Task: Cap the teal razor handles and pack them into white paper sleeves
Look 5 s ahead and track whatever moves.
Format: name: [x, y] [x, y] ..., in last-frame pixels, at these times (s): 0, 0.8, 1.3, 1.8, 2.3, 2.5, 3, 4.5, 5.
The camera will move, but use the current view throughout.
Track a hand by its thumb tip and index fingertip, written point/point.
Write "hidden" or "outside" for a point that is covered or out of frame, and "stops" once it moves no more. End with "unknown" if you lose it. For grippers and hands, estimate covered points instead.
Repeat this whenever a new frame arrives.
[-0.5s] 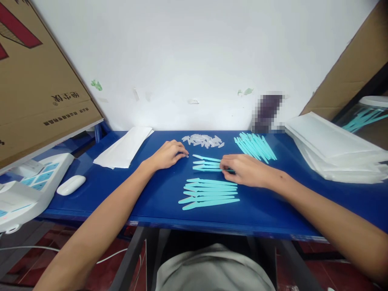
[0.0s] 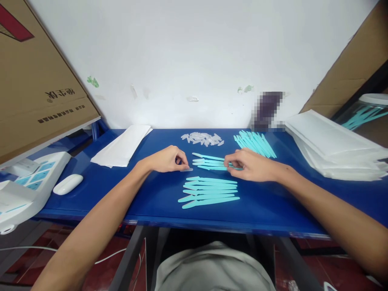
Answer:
teal razor handle: [210, 180] [210, 180] [210, 180] [211, 178] [214, 174] [214, 172] [215, 168] [211, 168] [210, 171]
clear plastic razor cap: hidden hidden hidden [184, 142] [182, 151] [184, 155] [190, 170] [194, 169] [195, 170]
left hand: [191, 170]/[187, 172] [195, 171]/[194, 172] [183, 143]/[182, 150] [184, 147]/[189, 139] [179, 151]/[183, 154] [182, 155]/[183, 155] [189, 174]/[183, 172] [191, 148]/[189, 150] [184, 148]/[188, 143]
right hand: [230, 171]/[232, 174] [224, 171]/[222, 174] [221, 177]/[220, 175] [224, 179]/[221, 180] [226, 174]/[229, 180] [229, 173]/[230, 179] [227, 171]/[230, 174] [221, 167]/[221, 169] [220, 185]/[220, 184]

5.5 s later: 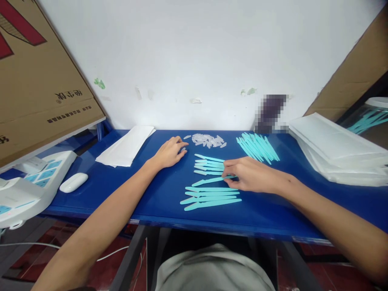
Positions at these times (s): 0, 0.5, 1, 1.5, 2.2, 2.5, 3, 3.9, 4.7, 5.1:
teal razor handle: [214, 179] [211, 171] [214, 157] [217, 167] [218, 174] [217, 174] [213, 172] stops
teal razor handle: [212, 189] [212, 189] [212, 189] [212, 189] [212, 189] [212, 189] [212, 189] [212, 187] [215, 167] [214, 159]
clear plastic razor cap: hidden [185, 150] [193, 149] [195, 174] [195, 175] [195, 174] [194, 169] stops
clear plastic razor cap: [187, 137] [187, 137] [187, 137] [187, 137] [187, 137] [187, 137] [187, 137] [186, 137] [180, 142] [186, 155]
left hand: [186, 150]/[188, 146] [184, 150]/[186, 150] [194, 156]/[196, 154] [193, 179]/[190, 177] [194, 179]/[188, 177] [194, 178]/[187, 177] [191, 147]/[191, 149] [188, 147]/[192, 137] [182, 146]/[180, 143] [186, 156]/[187, 155]
right hand: [228, 179]/[229, 184] [222, 173]/[224, 178] [232, 161]/[230, 164] [232, 172]/[231, 175] [232, 177]/[231, 179] [233, 177]/[231, 180] [224, 173]/[222, 173] [228, 187]/[227, 187] [232, 175]/[233, 176] [231, 170]/[234, 171]

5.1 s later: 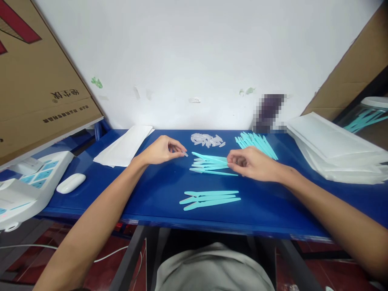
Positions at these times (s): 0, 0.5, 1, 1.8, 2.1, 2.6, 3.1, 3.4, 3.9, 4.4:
teal razor handle: [213, 158] [214, 175] [214, 175] [214, 175] [211, 175] [212, 174] [210, 178] [210, 176] [211, 172] [211, 172]
clear plastic razor cap: [186, 154] [190, 175] [190, 175] [189, 176] [191, 176] [193, 173] [193, 181] [193, 178] [193, 174] [193, 174]
left hand: [185, 156]/[186, 154] [190, 180]/[185, 178] [190, 180]/[183, 177] [188, 180]/[183, 177] [191, 181]/[184, 178] [200, 169]/[183, 168] [193, 149]/[196, 145] [195, 163]/[186, 166] [201, 157]/[194, 164] [195, 149]/[199, 144]
right hand: [230, 169]/[233, 170] [232, 178]/[235, 180] [233, 178]/[235, 180] [232, 178]/[234, 181] [226, 179]/[227, 183] [226, 175]/[231, 178] [221, 183]/[220, 182] [222, 175]/[224, 180] [224, 159]/[224, 162] [223, 162]/[221, 163]

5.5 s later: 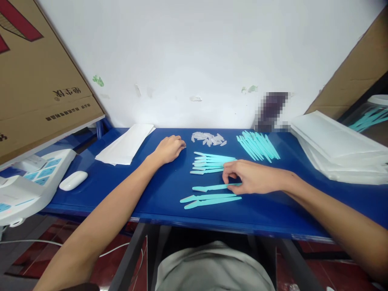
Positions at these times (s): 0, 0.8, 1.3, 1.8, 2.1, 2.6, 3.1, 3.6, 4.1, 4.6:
teal razor handle: [217, 187] [218, 149] [218, 147] [218, 149] [215, 154] hidden hidden hidden hidden hidden
teal razor handle: [209, 196] [209, 196] [209, 196] [209, 196] [209, 196] [209, 196] [209, 195] [213, 181] [220, 185] [218, 157]
clear plastic razor cap: hidden hidden [183, 147] [195, 148] [199, 153] [197, 153] hidden hidden hidden hidden
clear plastic razor cap: hidden hidden hidden hidden hidden hidden [192, 139] [190, 144] [184, 144] [198, 152]
left hand: [183, 147]/[184, 148] [176, 143]/[175, 144] [179, 147]/[179, 148] [191, 148]/[192, 150] [198, 152]/[199, 154] [187, 142]/[188, 145] [187, 148]/[194, 141] [187, 147]/[190, 146] [181, 144]/[184, 144] [198, 154]/[197, 153]
right hand: [233, 189]/[229, 188] [226, 155]/[227, 158] [230, 151]/[228, 152] [230, 152]/[227, 153] [227, 154]/[224, 156] [223, 168]/[221, 169] [219, 193]/[219, 193] [227, 178]/[230, 181] [229, 184]/[233, 186] [229, 165]/[231, 169]

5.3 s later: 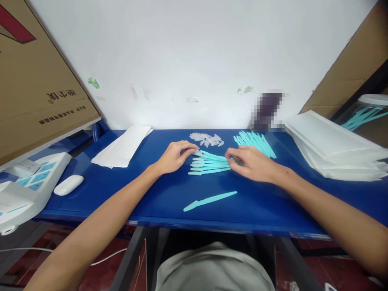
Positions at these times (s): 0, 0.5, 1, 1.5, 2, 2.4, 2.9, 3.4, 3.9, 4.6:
teal razor handle: [210, 200] [210, 200] [210, 200] [211, 187] [211, 160] [217, 150] [215, 155] [215, 158] hidden hidden
clear plastic razor cap: hidden hidden hidden [195, 142] [185, 147] [194, 144] [197, 146] [201, 154] hidden hidden
left hand: [195, 150]/[200, 151] [201, 154]/[205, 156] [197, 149]/[200, 145] [192, 144]/[197, 145] [184, 146]/[184, 149] [193, 139]/[194, 143] [198, 143]/[199, 147] [202, 151]/[202, 154] [209, 175]/[211, 157] [210, 170]/[209, 160]
right hand: [230, 162]/[229, 164] [228, 165]/[227, 167] [221, 190]/[225, 189] [224, 189]/[224, 189] [222, 165]/[227, 170] [231, 154]/[234, 159] [229, 158]/[233, 163] [228, 154]/[232, 158] [223, 156]/[232, 165] [214, 171]/[212, 162]

